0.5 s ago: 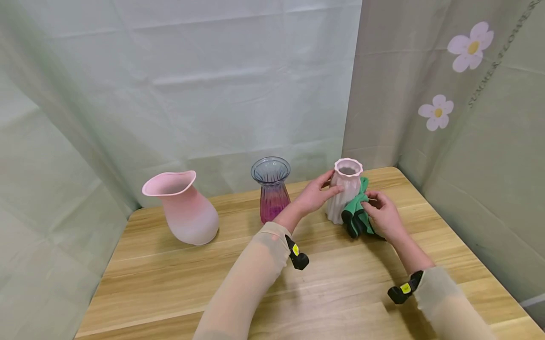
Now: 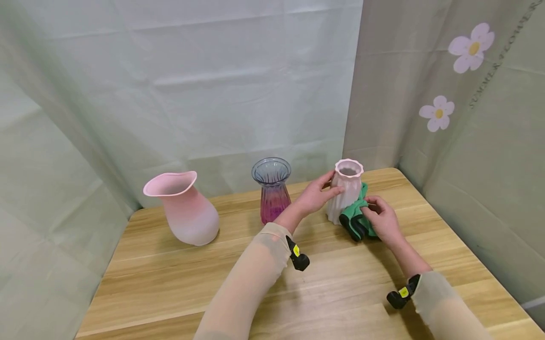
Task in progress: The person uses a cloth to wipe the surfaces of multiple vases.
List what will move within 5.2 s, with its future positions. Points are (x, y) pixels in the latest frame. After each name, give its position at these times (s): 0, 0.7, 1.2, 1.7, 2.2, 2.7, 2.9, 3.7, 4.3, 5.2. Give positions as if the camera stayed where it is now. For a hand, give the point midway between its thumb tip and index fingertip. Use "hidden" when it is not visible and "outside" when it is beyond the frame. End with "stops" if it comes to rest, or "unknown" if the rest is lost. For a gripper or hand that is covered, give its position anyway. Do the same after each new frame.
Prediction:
green cloth with black trim: (357, 216) (359, 193) (367, 192) (386, 194) (385, 195) (385, 196) (384, 196) (366, 193) (363, 204) (360, 211)
right hand: (353, 204) (358, 179) (367, 180) (390, 184) (389, 185) (389, 187) (387, 186) (362, 179) (361, 193) (360, 199)

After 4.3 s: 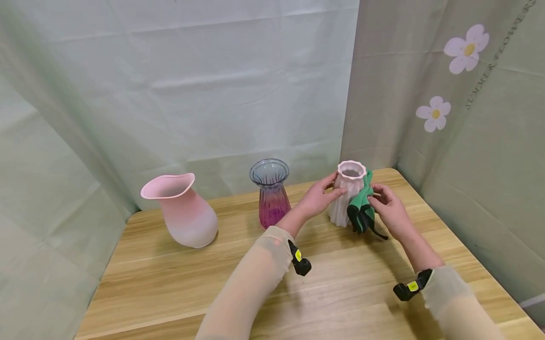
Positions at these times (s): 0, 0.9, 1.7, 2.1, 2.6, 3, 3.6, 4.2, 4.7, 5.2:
green cloth with black trim: (361, 205) (358, 212) (361, 196) (361, 200) (358, 217) (358, 217) (362, 194) (369, 194) (389, 196) (389, 197)
right hand: (359, 193) (358, 200) (360, 183) (360, 189) (356, 206) (357, 205) (363, 184) (371, 185) (395, 188) (393, 189)

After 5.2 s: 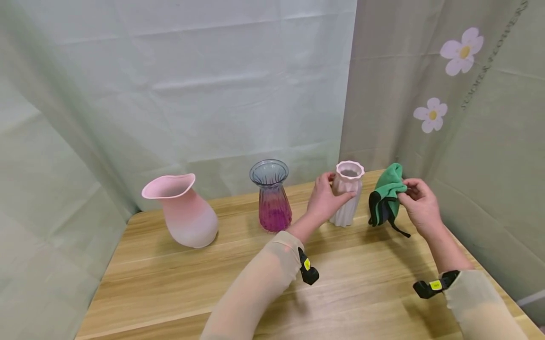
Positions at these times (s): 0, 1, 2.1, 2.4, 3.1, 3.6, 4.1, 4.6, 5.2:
green cloth with black trim: (387, 196) (364, 192) (359, 201) (359, 216) (360, 203) (359, 194) (360, 199) (357, 216) (359, 211)
right hand: (391, 189) (367, 182) (357, 189) (354, 201) (358, 188) (358, 179) (358, 185) (354, 203) (356, 198)

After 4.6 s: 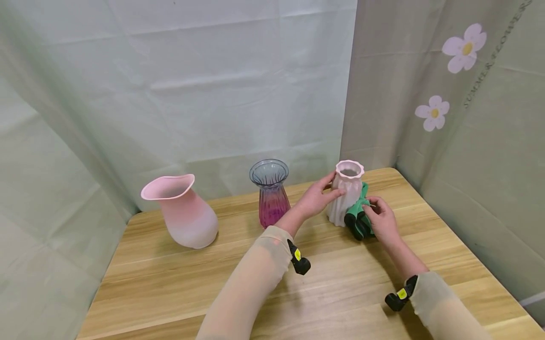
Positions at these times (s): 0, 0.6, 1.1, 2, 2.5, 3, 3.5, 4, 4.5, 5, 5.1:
green cloth with black trim: (358, 215) (359, 211) (362, 194) (362, 194) (386, 192) (389, 194) (391, 196) (391, 200) (391, 201) (394, 199) (399, 195)
left hand: (332, 179) (332, 179) (333, 179) (332, 179) (332, 179) (330, 178) (317, 182) (240, 186) (254, 187) (261, 186) (261, 186)
right hand: (355, 203) (356, 198) (359, 181) (360, 181) (389, 181) (395, 183) (397, 186) (396, 190) (396, 191) (403, 189) (407, 188)

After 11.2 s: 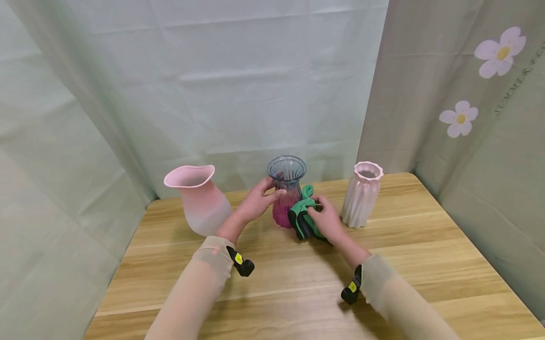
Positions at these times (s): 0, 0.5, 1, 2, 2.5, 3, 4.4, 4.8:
green cloth with black trim: (304, 214) (303, 215) (298, 201) (314, 197) (315, 199) (316, 200) (298, 195) (305, 212)
right hand: (299, 203) (299, 204) (296, 189) (312, 185) (313, 188) (315, 189) (295, 184) (299, 203)

